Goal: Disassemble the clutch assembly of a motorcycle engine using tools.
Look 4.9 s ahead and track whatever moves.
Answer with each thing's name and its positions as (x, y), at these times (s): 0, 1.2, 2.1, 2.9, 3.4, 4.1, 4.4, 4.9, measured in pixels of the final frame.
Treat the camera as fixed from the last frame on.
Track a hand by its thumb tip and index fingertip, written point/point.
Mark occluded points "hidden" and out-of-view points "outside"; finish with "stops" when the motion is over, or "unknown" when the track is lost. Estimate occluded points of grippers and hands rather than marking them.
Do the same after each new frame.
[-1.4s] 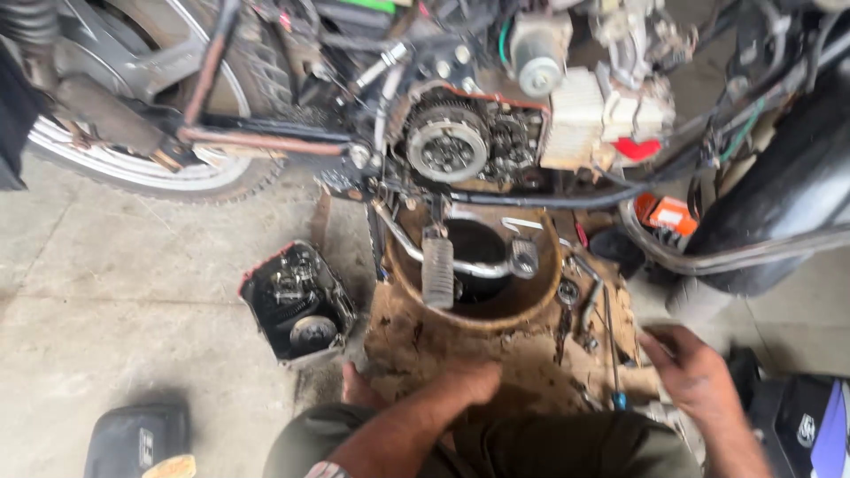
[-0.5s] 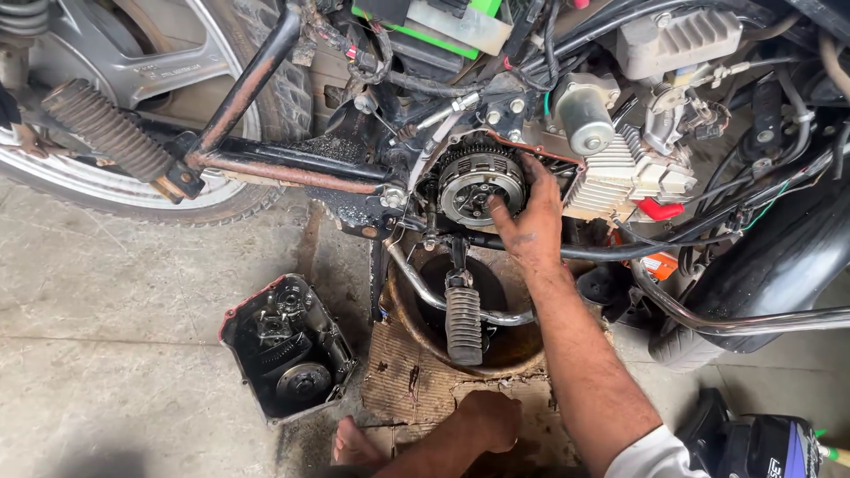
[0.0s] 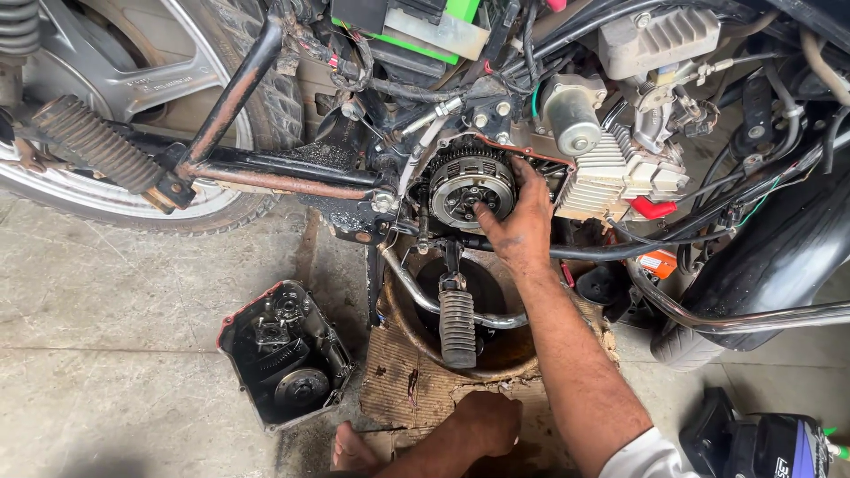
small clutch center nut: (471, 202) (469, 203) (468, 202) (471, 202) (452, 211) (452, 211) (467, 206) (470, 202)
left hand: (507, 439)/(505, 420) (504, 442)/(503, 422) (509, 445)/(507, 422) (508, 447)/(511, 419) (512, 465)/(510, 444) (520, 460)/(510, 445) outside/(523, 456) (523, 469)/(505, 457)
right hand: (474, 210)/(517, 160) (480, 213)/(479, 196) (477, 216)/(472, 199) (474, 216)/(482, 201) (405, 287)/(414, 276) (420, 278)/(426, 263) (470, 223)/(482, 207) (472, 209)/(483, 201)

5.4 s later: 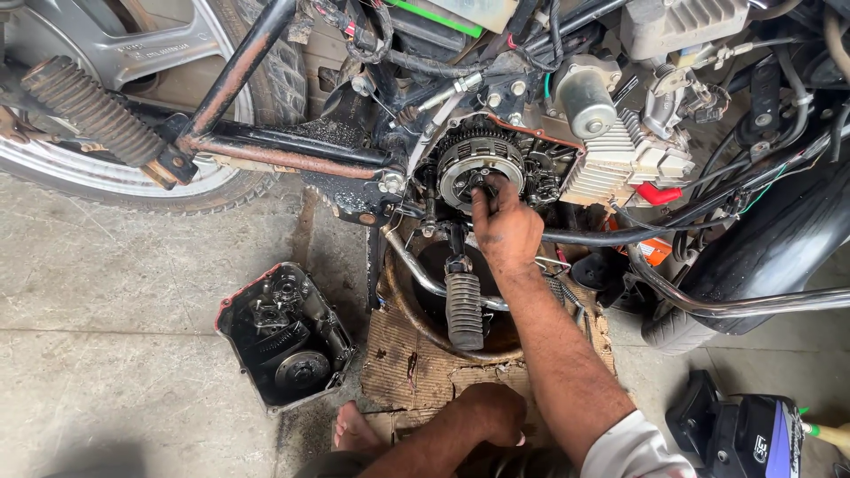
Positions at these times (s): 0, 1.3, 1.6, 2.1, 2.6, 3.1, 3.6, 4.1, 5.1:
left hand: (521, 446)/(503, 431) (524, 447)/(505, 429) (532, 450)/(523, 427) (493, 232)/(473, 191) (486, 229)/(475, 191) (485, 226)/(476, 192) (482, 223)/(477, 191) (481, 223)/(479, 191) (284, 294)/(259, 295)
right hand: (478, 192)/(493, 180) (477, 189)/(497, 182) (484, 196)/(495, 180) (501, 219)/(489, 187) (497, 217)/(492, 185) (496, 212)/(497, 184) (489, 197)/(501, 192) (483, 200)/(493, 195) (510, 358)/(508, 337)

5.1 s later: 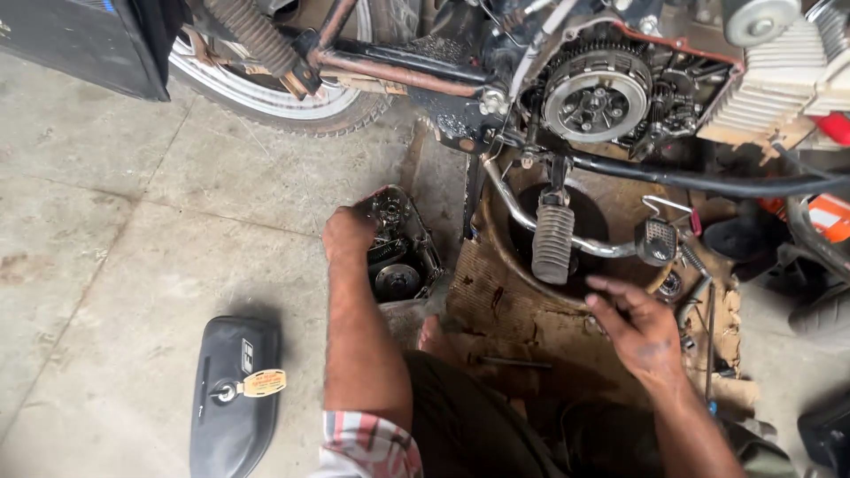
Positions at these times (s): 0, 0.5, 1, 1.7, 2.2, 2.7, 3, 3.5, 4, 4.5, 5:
round metal clutch plate assembly: (596, 102) (596, 102) (599, 121) (601, 121) (611, 148) (586, 173) (486, 199) (467, 189) (458, 184) (429, 179) (426, 178)
left hand: (384, 216)/(364, 215) (436, 193)/(424, 193) (560, 128)/(564, 140) (557, 128)/(559, 134) (544, 142)/(571, 156) (552, 159)/(547, 165) (447, 205)/(450, 195) (424, 200)/(427, 188) (425, 200)/(430, 195) (401, 195)/(405, 193) (399, 194)/(406, 187)
right hand: (591, 301)/(592, 280) (623, 290)/(616, 282) (608, 138)/(601, 143) (607, 141)/(603, 145) (610, 171)/(606, 173) (588, 196)/(584, 191) (601, 165)/(582, 153) (573, 147)/(563, 135) (569, 124)/(569, 126) (576, 124)/(571, 132) (573, 116)/(569, 128)

